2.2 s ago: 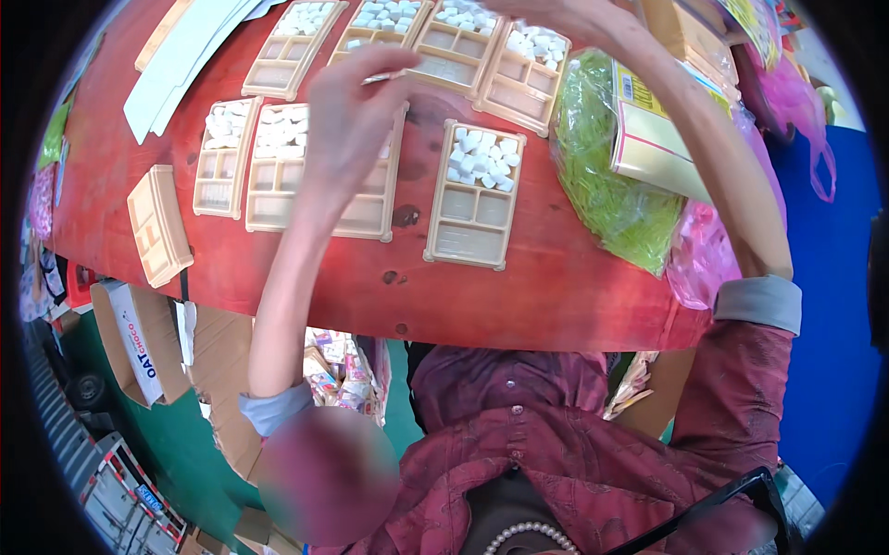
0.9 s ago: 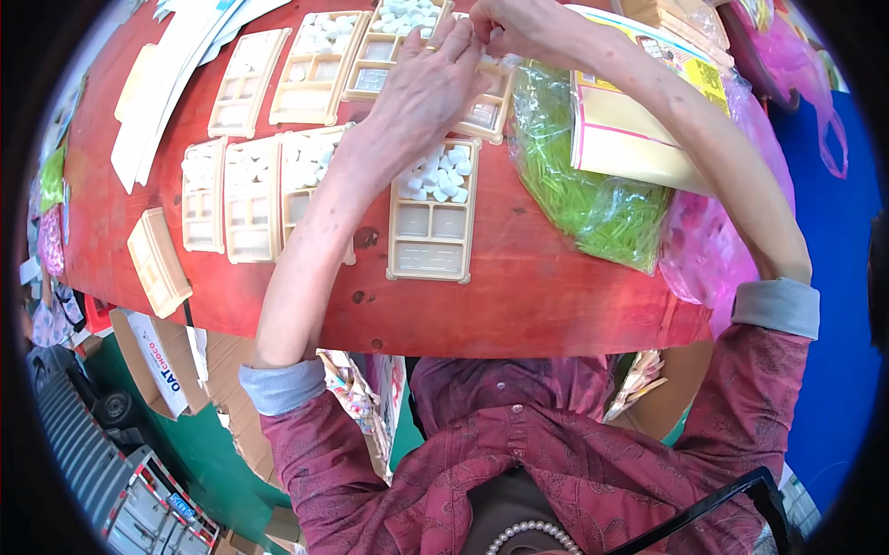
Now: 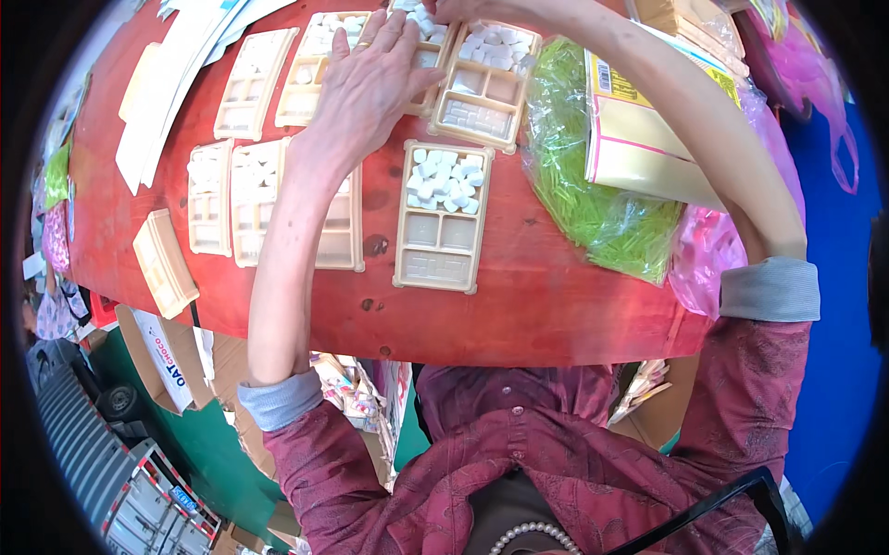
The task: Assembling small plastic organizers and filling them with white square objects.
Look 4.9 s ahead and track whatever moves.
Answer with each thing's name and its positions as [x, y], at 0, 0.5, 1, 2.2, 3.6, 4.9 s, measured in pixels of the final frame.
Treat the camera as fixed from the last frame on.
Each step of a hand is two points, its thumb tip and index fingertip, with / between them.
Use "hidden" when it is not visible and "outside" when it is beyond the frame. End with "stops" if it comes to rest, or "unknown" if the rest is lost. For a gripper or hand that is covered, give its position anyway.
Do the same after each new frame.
left hand: [421, 74]/[413, 22] [443, 85]/[412, 36] [440, 68]/[406, 27] [476, 262]/[449, 169] [483, 247]/[440, 163] [467, 244]/[427, 173]
right hand: [443, 5]/[441, 7] [428, 14]/[428, 16] outside [442, 99]/[435, 89] outside [491, 179]/[472, 156]

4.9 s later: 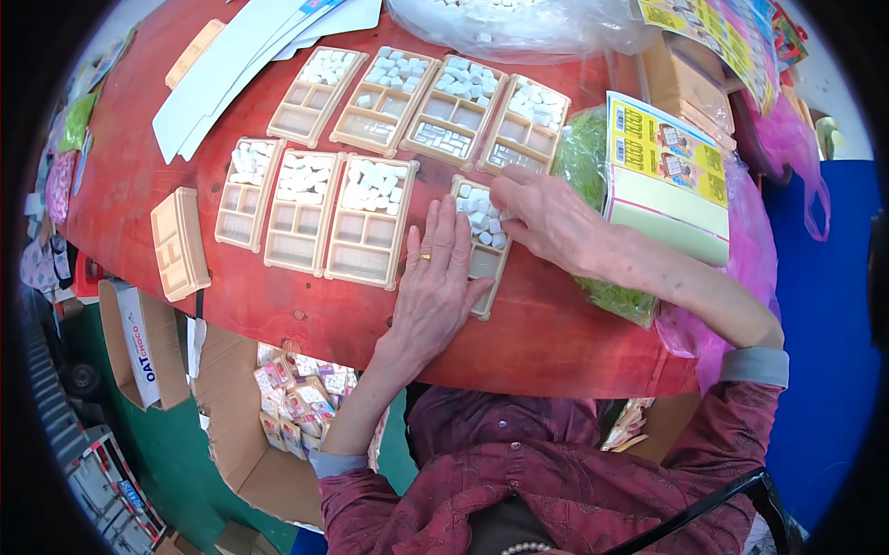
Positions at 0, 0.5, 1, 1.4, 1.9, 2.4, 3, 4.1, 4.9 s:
left hand: [483, 281]/[463, 212] [484, 282]/[462, 214] [482, 284]/[459, 215] [482, 285]/[460, 215] [411, 114]/[414, 72] [371, 91]/[361, 90] [376, 61]/[368, 56] [415, 116]/[386, 62] [391, 125]/[385, 82]
right hand: [513, 226]/[502, 204] [510, 219]/[489, 189] [500, 196]/[501, 188] outside [490, 145]/[464, 90] [489, 125]/[448, 80] [458, 79]/[452, 63] [417, 98]/[394, 65] [432, 110]/[397, 75]

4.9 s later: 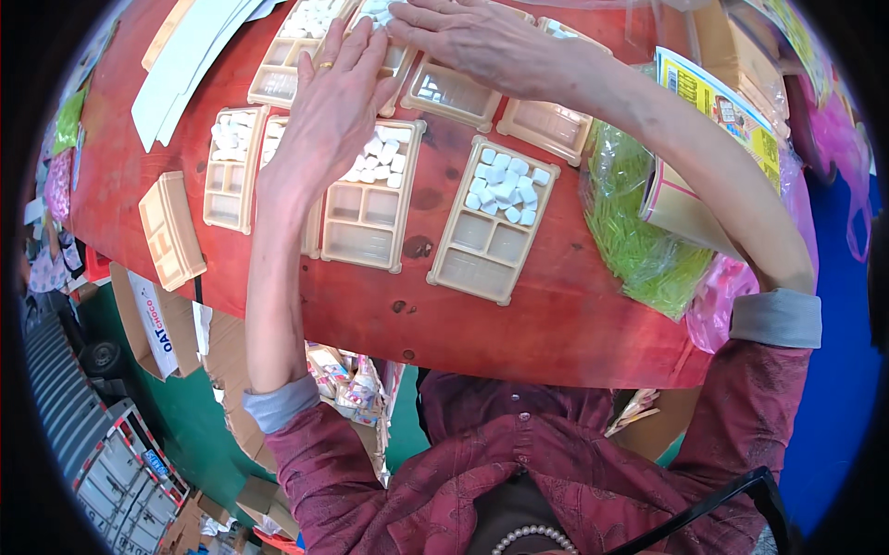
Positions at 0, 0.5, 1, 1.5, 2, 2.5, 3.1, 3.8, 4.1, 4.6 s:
left hand: [389, 77]/[380, 28] [390, 68]/[382, 19] [407, 70]/[375, 13] [405, 68]/[366, 16] [501, 85]/[473, 15] [566, 114]/[572, 34] [563, 133]/[557, 59] [567, 133]/[557, 56] [566, 137]/[550, 57] [574, 118]/[565, 34]
right hand: [439, 57]/[394, 19] [445, 31]/[418, 14] [422, 40]/outside outside [549, 75]/[469, 31] [626, 142]/[575, 83] [580, 82]/[549, 29] [557, 23]/[568, 63] [590, 48]/[570, 4] [583, 73]/[558, 27]

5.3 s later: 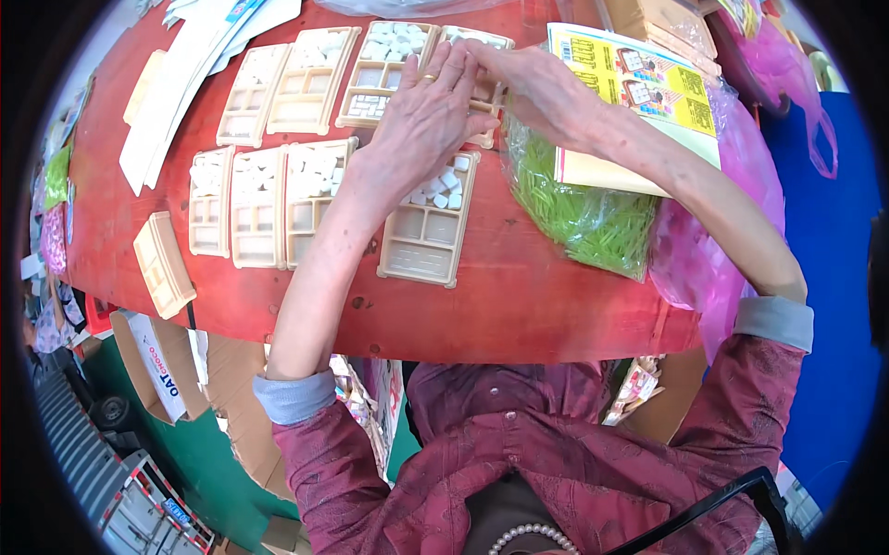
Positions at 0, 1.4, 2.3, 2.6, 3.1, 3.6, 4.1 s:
left hand: [491, 116]/[468, 54] [453, 246]/[423, 174] [455, 247]/[415, 163] [464, 245]/[436, 167] [461, 243]/[434, 165] [447, 251]/[403, 172] [445, 239]/[413, 170]
right hand: [505, 86]/[461, 45] [483, 228]/[450, 178] [519, 220]/[446, 152] [495, 233]/[448, 172] [512, 233]/[471, 184] [490, 217]/[445, 168] [483, 219]/[440, 170]

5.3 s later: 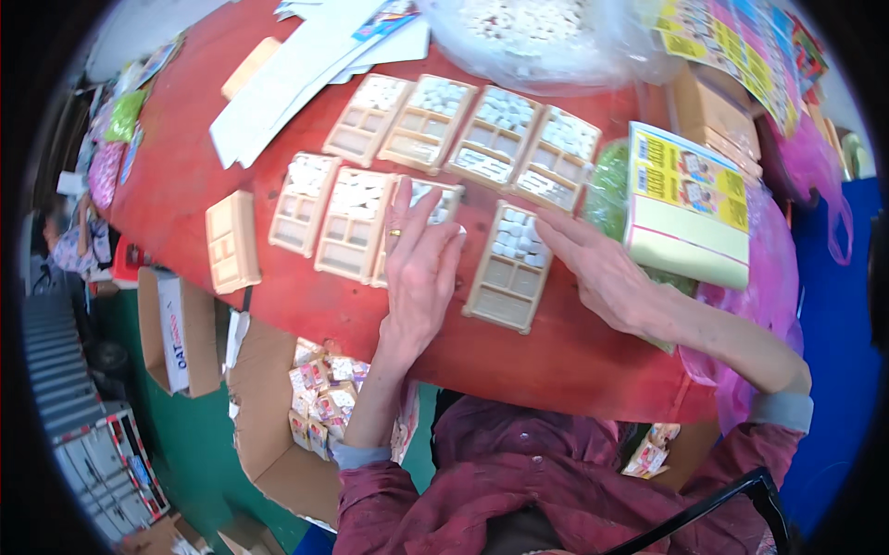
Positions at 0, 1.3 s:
left hand: [455, 237]/[454, 229] [435, 246]/[401, 186]
right hand: [591, 270]/[539, 219] [459, 228]/[423, 191]

